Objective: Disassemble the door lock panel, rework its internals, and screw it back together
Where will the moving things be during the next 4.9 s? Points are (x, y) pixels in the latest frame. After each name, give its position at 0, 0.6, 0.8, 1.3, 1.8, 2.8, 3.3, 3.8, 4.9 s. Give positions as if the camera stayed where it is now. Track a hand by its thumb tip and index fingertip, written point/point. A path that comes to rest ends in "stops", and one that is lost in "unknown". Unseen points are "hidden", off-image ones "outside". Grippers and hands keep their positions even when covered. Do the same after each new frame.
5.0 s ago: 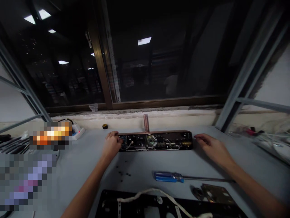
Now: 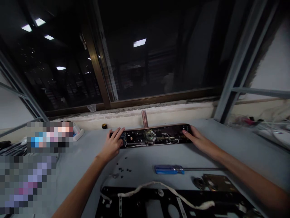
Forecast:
left hand: (121, 142)/(121, 144) (122, 142)/(122, 143) (122, 142)/(123, 142) (122, 142)/(122, 143) (122, 142)/(123, 144) (122, 142)/(123, 144) (125, 142)/(124, 143) (127, 146)/(127, 148) unknown

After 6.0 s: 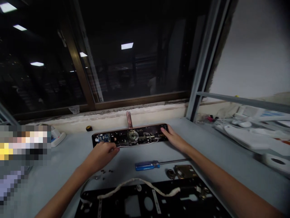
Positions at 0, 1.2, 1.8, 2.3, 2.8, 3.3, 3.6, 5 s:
thin white wire with connector: (136, 145) (134, 146) (134, 146) (136, 145) (134, 145) (134, 146) (134, 150) (137, 157)
left hand: (117, 148)/(114, 158) (91, 167)/(85, 180) (93, 159)/(96, 165) (110, 145)/(107, 148) (109, 145)/(108, 150) (108, 145)/(109, 150) (108, 148)/(108, 154) unknown
right hand: (161, 128)/(159, 125) (162, 129)/(159, 126) (161, 129)/(160, 127) (161, 129)/(159, 127) (161, 128)/(159, 126) (161, 129)/(159, 126) (161, 129)/(159, 127) (166, 127)/(165, 123)

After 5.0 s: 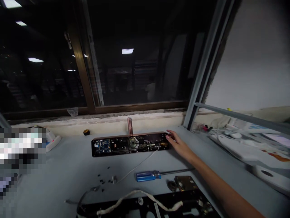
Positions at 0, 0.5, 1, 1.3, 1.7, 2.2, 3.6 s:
right hand: (167, 135)/(165, 131) (167, 136)/(165, 132) (171, 133)/(163, 138) (172, 133)/(163, 141) (177, 139)/(175, 137) (174, 142)/(172, 138) (173, 143)/(170, 138)

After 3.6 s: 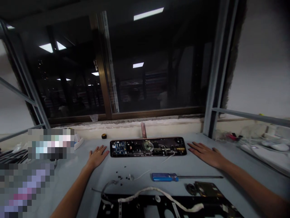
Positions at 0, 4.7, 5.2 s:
left hand: (108, 151)/(106, 147) (107, 156)/(109, 155) (113, 187)/(117, 184)

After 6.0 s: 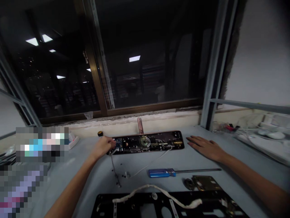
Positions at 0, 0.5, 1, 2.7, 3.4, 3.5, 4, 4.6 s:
short gray connector cable: (114, 168) (120, 172) stops
thin white wire with connector: (150, 163) (150, 163) (150, 163) (147, 152) stops
left hand: (112, 145)/(115, 148) (114, 147)/(115, 144) (115, 143)/(117, 142) (121, 149)/(124, 148) (121, 150)/(123, 152) stops
right hand: (189, 143)/(186, 138) (190, 143)/(187, 138) (189, 143)/(187, 139) (190, 143)/(187, 139) (190, 144)/(188, 139) (190, 144)/(187, 140) (190, 144)/(188, 141) (176, 125)/(168, 130)

